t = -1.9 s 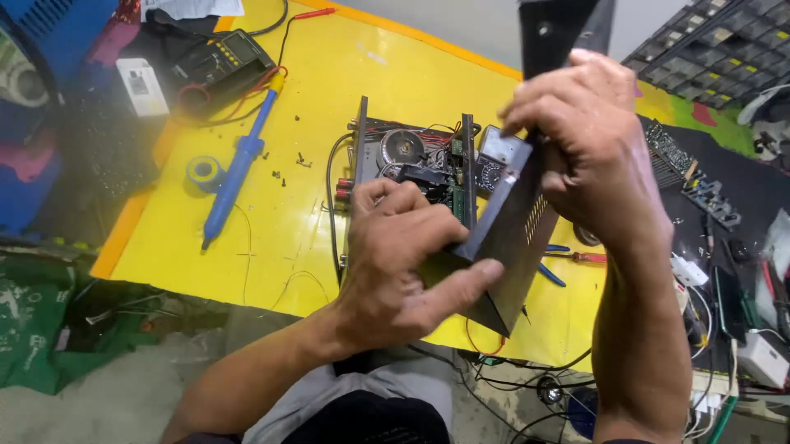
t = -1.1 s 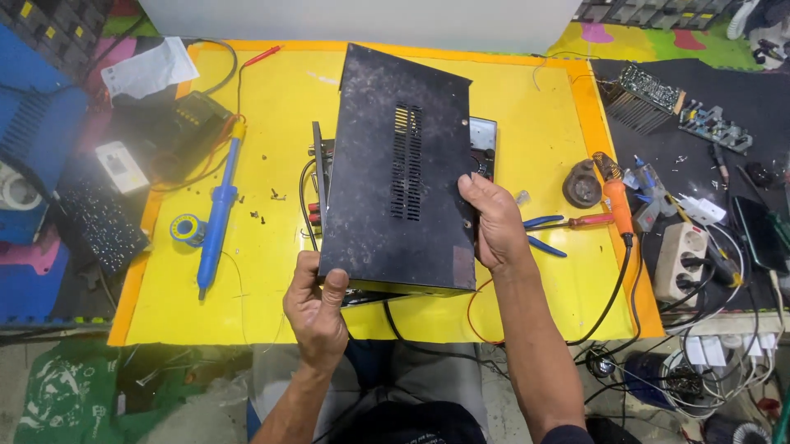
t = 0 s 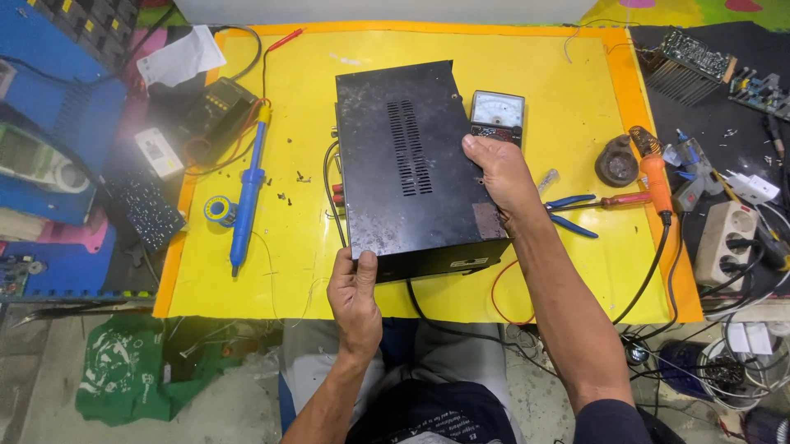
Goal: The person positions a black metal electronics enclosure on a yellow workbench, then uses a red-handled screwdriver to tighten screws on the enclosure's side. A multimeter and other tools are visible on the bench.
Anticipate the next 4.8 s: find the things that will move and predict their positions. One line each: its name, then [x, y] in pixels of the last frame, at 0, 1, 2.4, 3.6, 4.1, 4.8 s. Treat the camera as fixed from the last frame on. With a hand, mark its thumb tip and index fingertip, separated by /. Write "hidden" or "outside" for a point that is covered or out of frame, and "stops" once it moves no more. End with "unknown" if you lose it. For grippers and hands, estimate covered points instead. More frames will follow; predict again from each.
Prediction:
black vented metal enclosure cover: [413, 163] [412, 173] [415, 176] [417, 179] [422, 180] [424, 164]
left hand: [364, 259]/[376, 248] [377, 279]/[374, 270] [384, 276]/[369, 272] [392, 295]/[378, 274] [401, 286]/[397, 283] [391, 275]/[395, 280]
right hand: [463, 141]/[454, 148] [462, 164]/[453, 164] [465, 171]/[462, 163] [492, 246]/[497, 224] [501, 211]/[488, 217] [515, 204]/[502, 216]

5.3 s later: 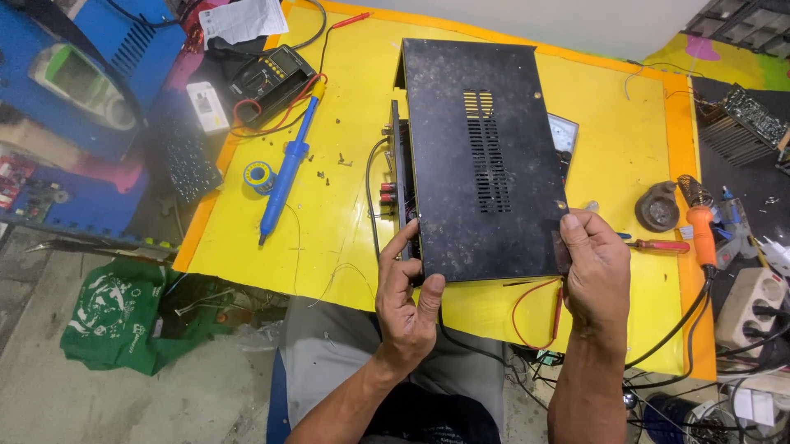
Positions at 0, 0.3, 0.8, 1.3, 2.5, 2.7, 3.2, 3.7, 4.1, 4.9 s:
black vented metal enclosure cover: [484, 160] [476, 164] [470, 171] [464, 180] [455, 189] stops
left hand: [437, 279]/[430, 282] [426, 269]/[426, 275] [424, 271]/[427, 274] [423, 278]/[421, 274] [417, 287]/[393, 258] [421, 289]/[399, 262] [423, 291]/[405, 264] [436, 267]/[401, 223] [429, 264]/[400, 224] [435, 188]/[397, 153]
right hand: [568, 216]/[553, 227] [565, 217]/[548, 219] [548, 230]/[540, 228] [530, 241]/[526, 235] [530, 249]/[528, 241] [531, 252]/[528, 242] [536, 268]/[535, 259] [517, 278]/[542, 251] [514, 277]/[537, 252] [523, 255]/[534, 230]

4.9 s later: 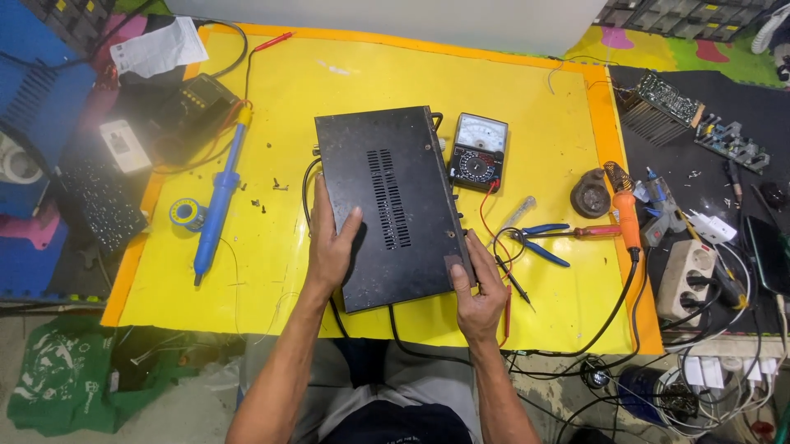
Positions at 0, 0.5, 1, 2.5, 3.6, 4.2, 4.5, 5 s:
left hand: [361, 209]/[322, 177] [329, 167]/[301, 147] [335, 127]/[318, 115] [364, 238]/[340, 197] [390, 308]/[331, 256] [392, 306]/[328, 262] [354, 310]/[323, 264] [253, 199]/[258, 190]
right hand: [457, 265]/[466, 238] [480, 237]/[477, 222] [439, 138]/[426, 123] [465, 206]/[448, 182] [447, 295]/[477, 254] [445, 296]/[468, 265] [451, 296]/[472, 257] [443, 293]/[474, 254]

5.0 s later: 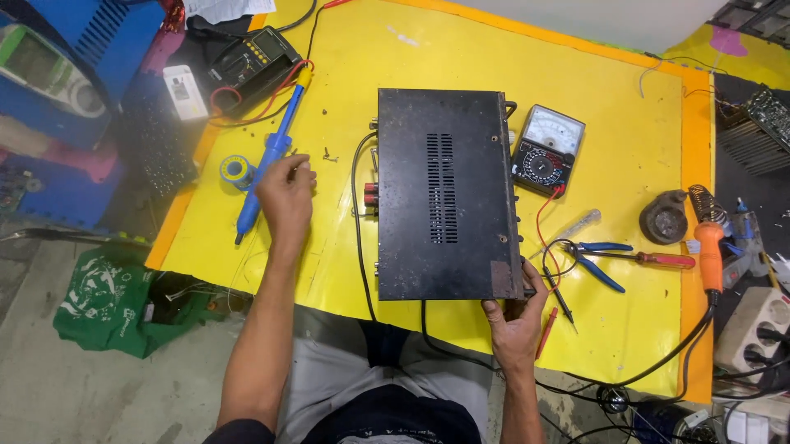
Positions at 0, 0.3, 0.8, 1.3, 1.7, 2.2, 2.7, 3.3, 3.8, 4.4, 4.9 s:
small dark screw: hidden hidden hidden hidden hidden hidden hidden [425, 247] [411, 211] [427, 201] hidden
left hand: [304, 166]/[309, 158] [291, 157]/[301, 156] [330, 162]/[325, 159] [368, 154]/[371, 158] [497, 206]/[493, 204] [516, 229]/[516, 223] [518, 223]/[516, 221] [421, 242]/[431, 247] [407, 206]/[417, 211] [428, 200]/[431, 204] [472, 228]/[468, 225]
right hand: [486, 301]/[525, 265] [487, 302]/[525, 264] [483, 297]/[526, 265] [500, 283]/[532, 263] [475, 270]/[520, 254] [483, 269]/[519, 253] [489, 298]/[524, 261] stops

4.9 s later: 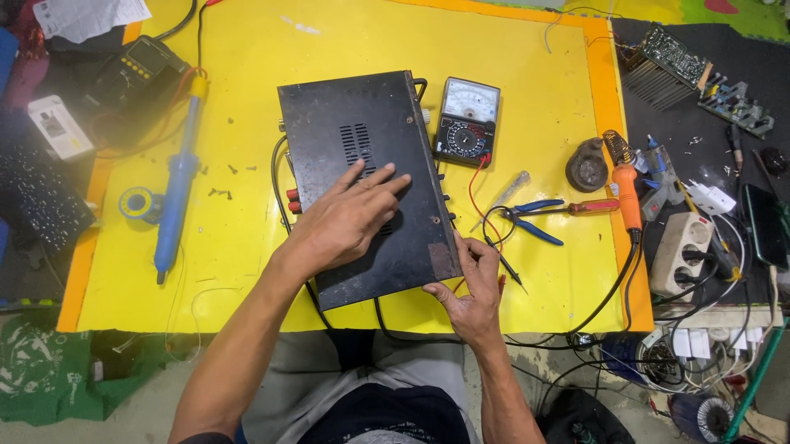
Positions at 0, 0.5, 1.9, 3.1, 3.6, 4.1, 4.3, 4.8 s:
small dark screw: hidden hidden [453, 205] [432, 219] hidden hidden hidden hidden
left hand: [397, 216]/[394, 214] [441, 205]/[443, 201] [434, 200]/[441, 198] [433, 199]/[438, 196] [434, 200]/[437, 195] [435, 199]/[439, 194] stops
right hand: [429, 283]/[459, 233] [429, 283]/[459, 234] [463, 205]/[468, 205] [436, 220]/[432, 217] [439, 218]/[439, 216] [442, 217]/[445, 216] [440, 216]/[441, 213] [463, 230]/[459, 222]

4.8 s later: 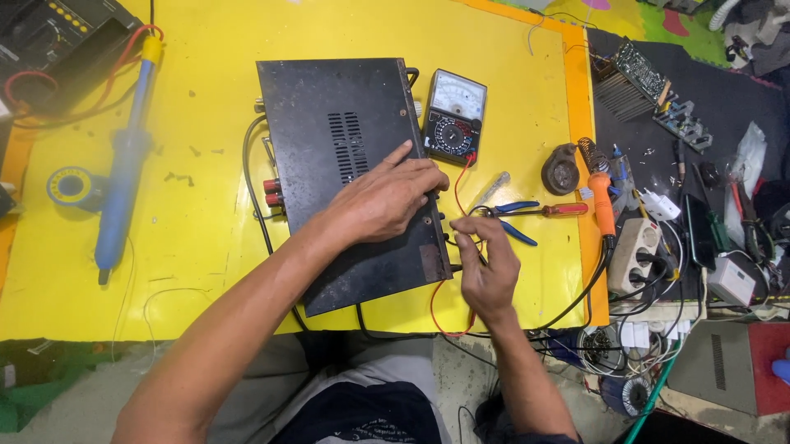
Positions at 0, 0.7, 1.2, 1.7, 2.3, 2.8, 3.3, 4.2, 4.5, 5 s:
red-handled screwdriver: [553, 210] [553, 210] [553, 210] [553, 210] [553, 210] [553, 210] [553, 210] [553, 210] [564, 207] [569, 196]
left hand: [426, 197]/[440, 194] [421, 200]/[446, 190] [422, 204]/[448, 194] [425, 201]/[453, 187] [418, 205]/[455, 177] [416, 206]/[454, 175] [416, 208]/[454, 176] [425, 214]/[440, 205] [423, 221]/[437, 210] [432, 223]/[432, 217]
right hand: [460, 234]/[457, 226] [449, 278]/[450, 274] [448, 276]/[448, 272] [457, 261]/[456, 255] [431, 220]/[431, 218] [434, 220]/[433, 221] [434, 219]/[438, 222] [489, 212]/[487, 200] [538, 205]/[540, 207] [534, 204]/[544, 200]

